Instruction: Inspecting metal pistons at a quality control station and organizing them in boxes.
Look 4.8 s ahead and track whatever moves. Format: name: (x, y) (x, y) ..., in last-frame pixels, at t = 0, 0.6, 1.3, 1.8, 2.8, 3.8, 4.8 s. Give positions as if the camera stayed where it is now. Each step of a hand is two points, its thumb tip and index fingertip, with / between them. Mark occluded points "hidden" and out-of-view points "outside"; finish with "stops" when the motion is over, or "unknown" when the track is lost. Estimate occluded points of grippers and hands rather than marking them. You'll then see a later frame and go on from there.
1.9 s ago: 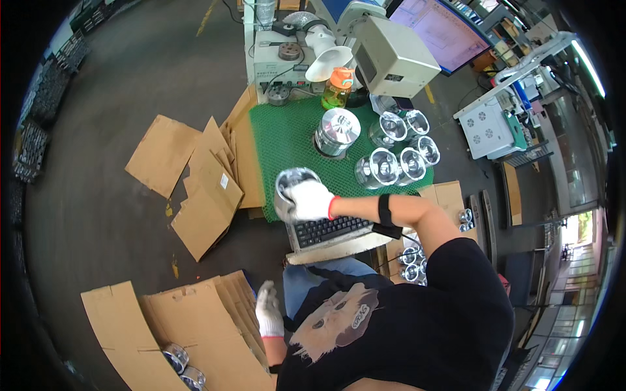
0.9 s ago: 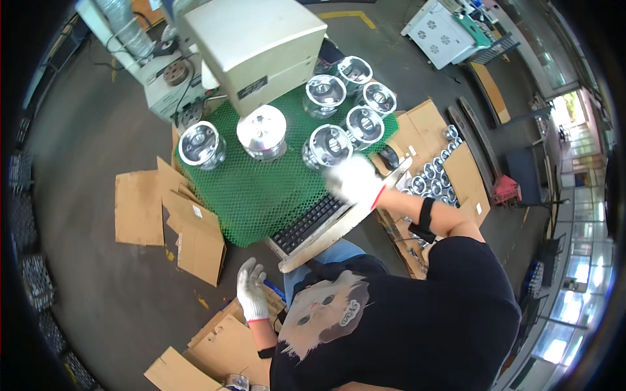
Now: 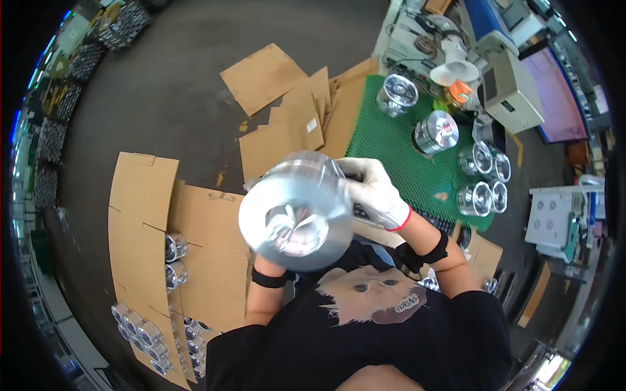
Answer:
shiny metal piston: (436, 133) (436, 133) (417, 171) (292, 231) (317, 190) (353, 211) (386, 124)
shiny metal piston: (296, 210) (424, 208) (436, 200) (429, 138) (435, 132) stops
left hand: (259, 197)/(277, 175) (409, 224)/(420, 214) (409, 179)/(403, 154) (284, 237)/(272, 219) (301, 200)/(303, 192) (318, 217)/(321, 208) (317, 183)/(319, 184)
right hand: (331, 185)/(321, 168) (400, 216)/(404, 199) (449, 194)/(450, 191) (439, 129)/(440, 127) (412, 169)/(431, 148) (355, 211)/(350, 200) (381, 215)/(383, 200)

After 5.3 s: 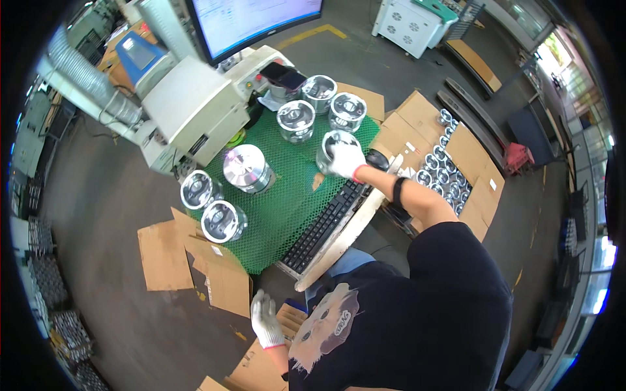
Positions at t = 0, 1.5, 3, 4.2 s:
shiny metal piston: (247, 168) (256, 185) (242, 351) (311, 273)
shiny metal piston: (338, 152) (383, 197) (249, 171) (247, 170)
left hand: (257, 304)/(257, 294) (240, 178)/(234, 177) (254, 358)/(250, 353) (298, 290)/(299, 279)
right hand: (324, 166)/(329, 157) (389, 181)/(382, 180) (242, 181)/(225, 151) (310, 280)/(303, 278)

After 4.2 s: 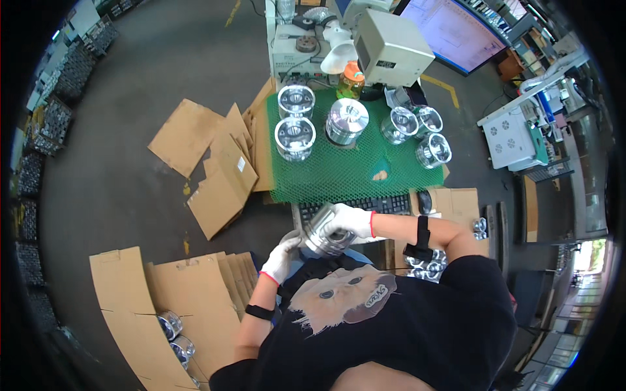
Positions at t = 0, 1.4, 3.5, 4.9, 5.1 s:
shiny metal piston: (296, 103) (296, 103) (410, 326) (467, 314) (468, 312)
shiny metal piston: (294, 138) (304, 154) outside (485, 302) (485, 302)
shiny metal piston: (328, 231) (293, 181) outside (478, 306) (477, 307)
left hand: (295, 240)/(301, 233) (263, 124)/(253, 115) (415, 310)/(416, 314) (456, 320)/(457, 318) (457, 319)/(456, 318)
right hand: (324, 235)/(315, 230) (305, 194)/(298, 168) outside (474, 303)/(477, 300) (473, 304)/(476, 302)

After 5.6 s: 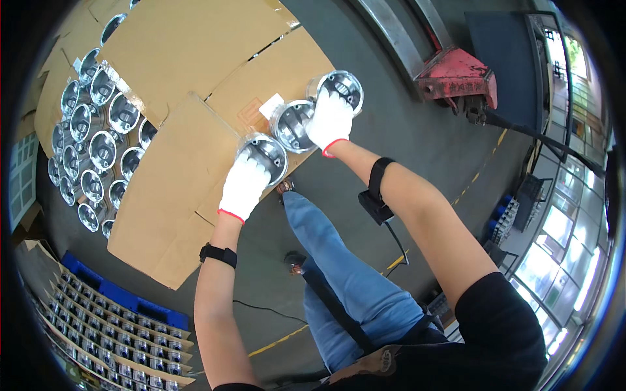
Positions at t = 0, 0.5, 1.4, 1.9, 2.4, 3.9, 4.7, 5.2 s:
shiny metal piston: (338, 93) (344, 107) stops
shiny metal piston: (294, 125) (305, 136) stops
left hand: (260, 180)/(261, 178) (256, 286)/(244, 278) (275, 356)/(267, 348) (227, 362)/(227, 357) (212, 359)/(214, 354) outside outside outside
right hand: (308, 113)/(323, 94) (358, 220)/(360, 199) (276, 302)/(278, 289) (218, 275)/(221, 271) (140, 346)/(135, 335) outside outside outside

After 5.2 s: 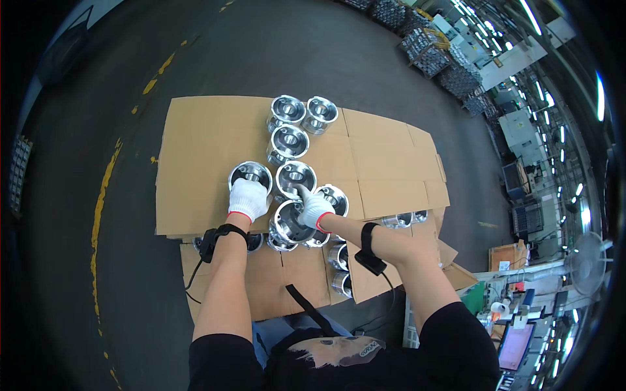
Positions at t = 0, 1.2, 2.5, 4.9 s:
shiny metal piston: (250, 181) hidden (463, 322) (472, 325)
shiny metal piston: (295, 181) outside (469, 339) (473, 338)
shiny metal piston: (293, 222) outside (455, 350) (457, 362)
shiny metal piston: (331, 202) outside (465, 355) (469, 353)
left hand: (268, 199)/(256, 199) (331, 260)/(320, 251) (457, 331)/(460, 328) (478, 314)/(473, 309)
right hand: (303, 216)/(296, 187) outside (458, 348)/(462, 344) (460, 362)/(457, 359)

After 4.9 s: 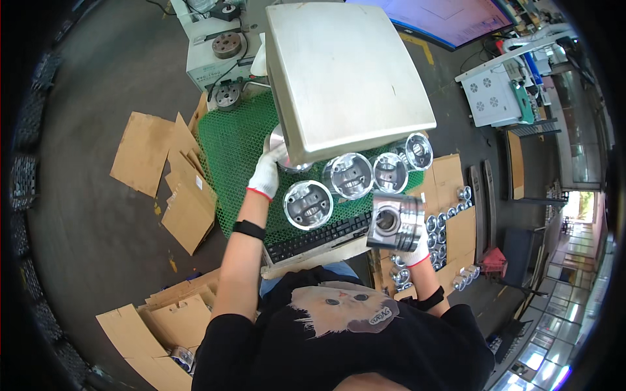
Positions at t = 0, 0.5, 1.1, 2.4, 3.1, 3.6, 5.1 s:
shiny metal piston: (288, 150) (222, 229) (224, 309) (259, 292) (253, 326) (220, 151) (189, 206)
shiny metal piston: (308, 204) (308, 204) (308, 204) (308, 204) (308, 204) (308, 204) (241, 328)
shiny metal piston: (396, 222) (304, 140) stops
left hand: (285, 145)/(273, 133) (213, 243)/(218, 224) (225, 314)/(219, 299) (245, 285)/(244, 268) (248, 299)/(255, 274) (248, 311)/(249, 300) (211, 292)/(233, 283)
right hand: (399, 217)/(391, 211) (338, 126)/(334, 122) (302, 130)/(302, 123) (322, 269)/(320, 259) (265, 293)/(257, 287) (225, 161)/(231, 150) (255, 343)/(242, 322)

